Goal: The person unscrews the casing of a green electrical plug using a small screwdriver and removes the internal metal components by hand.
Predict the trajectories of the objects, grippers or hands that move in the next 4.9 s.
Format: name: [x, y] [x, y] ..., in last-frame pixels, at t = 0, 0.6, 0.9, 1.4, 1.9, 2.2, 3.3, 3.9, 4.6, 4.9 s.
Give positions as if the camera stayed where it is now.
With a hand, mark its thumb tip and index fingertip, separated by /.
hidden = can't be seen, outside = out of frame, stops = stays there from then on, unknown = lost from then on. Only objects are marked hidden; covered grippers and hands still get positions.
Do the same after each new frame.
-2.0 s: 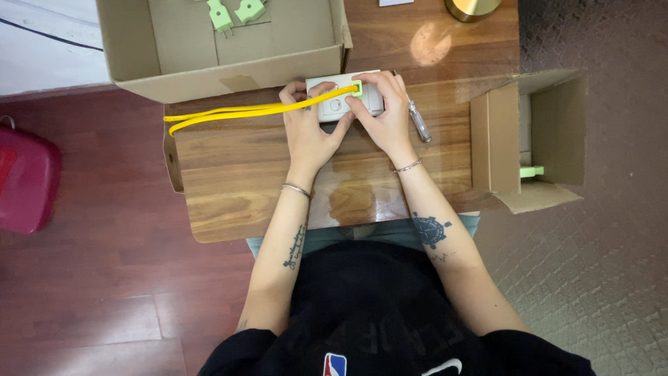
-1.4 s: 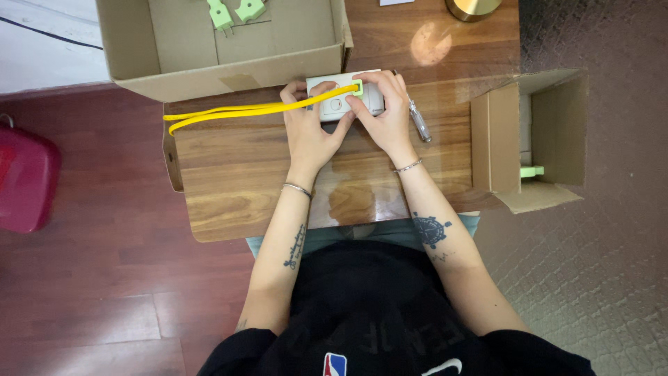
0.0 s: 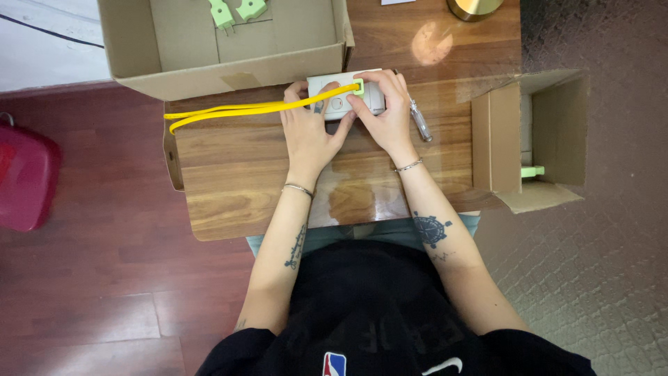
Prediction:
left hand: [355, 112]/[336, 85] [354, 113]/[336, 85] [355, 113]/[339, 86] [348, 110]/[333, 81] [333, 97]/[319, 75] [336, 98]/[322, 78] [337, 99]/[322, 81] [337, 98]/[314, 79] [341, 99]/[317, 80] [349, 103]/[328, 86]

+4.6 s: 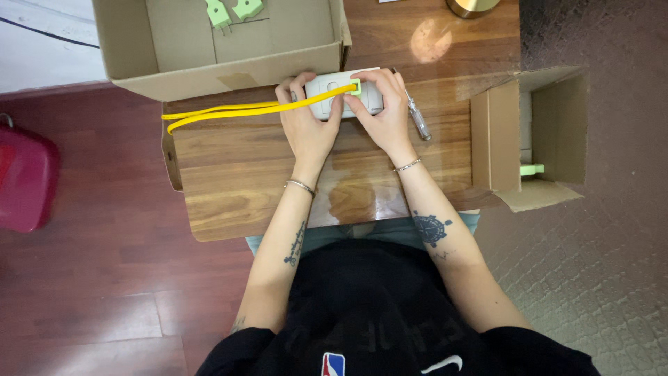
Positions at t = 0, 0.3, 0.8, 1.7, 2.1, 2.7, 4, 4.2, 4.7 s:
green electrical plug with yellow cord: [356, 87] [357, 86] [357, 87] [356, 88] [356, 88] [356, 88] [363, 91] [363, 93] [372, 128]
left hand: [339, 99]/[314, 79] [347, 103]/[325, 85] [353, 109]/[332, 78] [354, 108]/[332, 78] [354, 108]/[332, 78] [354, 107]/[332, 78] [351, 107]/[330, 80] [346, 110]/[338, 102] [365, 155]/[363, 152]
right hand: [346, 94]/[353, 80] [347, 93]/[354, 80] [351, 95]/[358, 75] [356, 96]/[353, 77] [357, 97]/[352, 76] [359, 97]/[352, 80] [365, 95]/[362, 79] [364, 97]/[359, 81] [367, 138]/[371, 116]

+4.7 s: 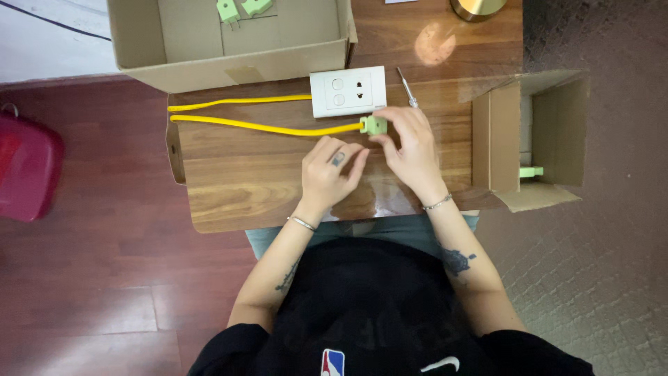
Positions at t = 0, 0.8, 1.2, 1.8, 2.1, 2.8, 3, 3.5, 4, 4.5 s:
green electrical plug with yellow cord: [375, 125] [367, 139] stops
small clear-handled screwdriver: [414, 103] [414, 103] [417, 104] [419, 103] [427, 113] [391, 121] [390, 119] [378, 117] stops
left hand: [366, 151]/[364, 148] [367, 148]/[360, 136] stops
right hand: [369, 135]/[373, 113] [413, 122]/[417, 114] [415, 119]/[428, 120] [416, 120]/[430, 120] [421, 117]/[432, 115] [377, 121]/[401, 115] [374, 119]/[401, 116] [366, 118]/[393, 118] [359, 128]/[367, 118] [372, 131]/[370, 91]

